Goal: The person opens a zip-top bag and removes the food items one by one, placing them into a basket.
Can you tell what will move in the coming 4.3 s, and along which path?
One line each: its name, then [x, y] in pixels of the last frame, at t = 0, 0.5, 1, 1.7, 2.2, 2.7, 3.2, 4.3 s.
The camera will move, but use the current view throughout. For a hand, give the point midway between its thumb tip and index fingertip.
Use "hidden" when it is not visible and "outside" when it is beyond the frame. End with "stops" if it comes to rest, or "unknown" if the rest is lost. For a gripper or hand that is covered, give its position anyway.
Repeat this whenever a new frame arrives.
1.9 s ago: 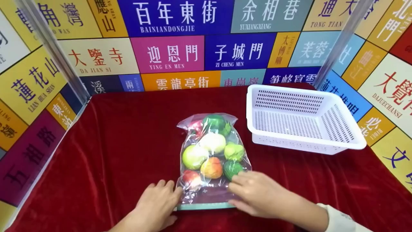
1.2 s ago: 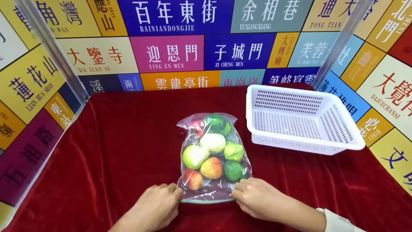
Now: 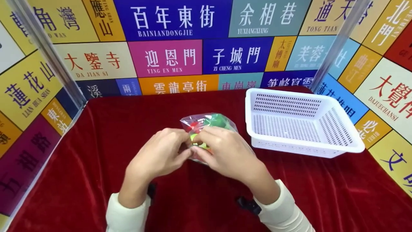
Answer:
left hand: [195, 148] [198, 147] [196, 147] [184, 139] [175, 139] [165, 141] [158, 142] [189, 163]
right hand: [197, 144] [199, 144] [200, 144] [219, 136] [227, 132] [234, 128] [250, 120] [255, 128]

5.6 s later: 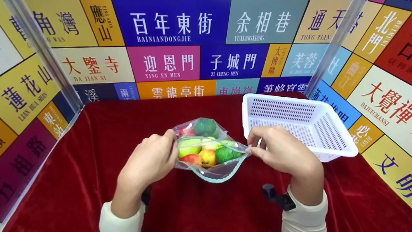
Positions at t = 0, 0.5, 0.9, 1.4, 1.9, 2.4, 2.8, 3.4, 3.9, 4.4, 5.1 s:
dark green lime: [227, 155] hidden hidden hidden [219, 158] [217, 161] [222, 164] [250, 124] [259, 100] [256, 110] [259, 113]
right hand: [251, 146] [213, 164] [212, 159] [224, 155] [225, 156] [216, 158] [218, 161] [246, 121] [257, 99] [263, 106] [262, 109]

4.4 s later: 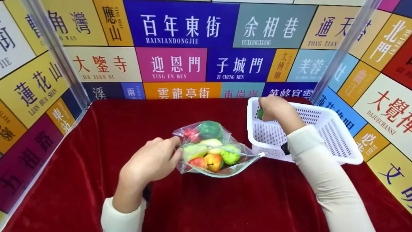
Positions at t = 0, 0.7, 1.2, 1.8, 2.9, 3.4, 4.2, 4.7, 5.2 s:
dark green lime: [261, 113] [263, 117] [262, 116] [260, 121] [256, 119] stops
right hand: [268, 110] [267, 113] [266, 111] [261, 118] [242, 106] [210, 166] [199, 164] [199, 166] [202, 163]

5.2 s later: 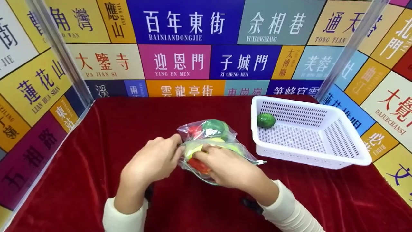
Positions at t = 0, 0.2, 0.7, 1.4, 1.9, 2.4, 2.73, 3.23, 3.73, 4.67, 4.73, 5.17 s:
small red-yellow fruit: [200, 166] [202, 166] [214, 159] [252, 102] [270, 107] [269, 125] [267, 127] [266, 130] [266, 135] stops
right hand: [206, 163] [208, 164] [219, 157] [257, 100] [276, 104] [274, 121] stops

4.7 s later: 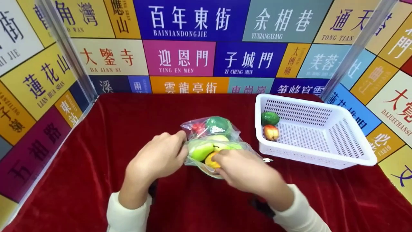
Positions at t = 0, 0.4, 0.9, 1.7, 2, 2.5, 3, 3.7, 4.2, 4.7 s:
yellow-orange fruit: [214, 160] [212, 162] [211, 165] [212, 167] [223, 164] [260, 112] [271, 129] [271, 136] [270, 137] [273, 140]
right hand: [222, 166] [219, 162] [214, 160] [216, 166] [227, 161] [260, 111] [277, 126] [275, 136] [276, 136] [265, 112]

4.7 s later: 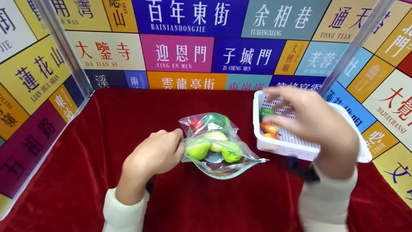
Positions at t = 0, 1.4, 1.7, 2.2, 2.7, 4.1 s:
light green pear: [198, 149] [193, 149] [193, 149] [196, 153] [204, 157] [288, 106]
right hand: [264, 109] [202, 149] [202, 149] [205, 150] [210, 154] [289, 100]

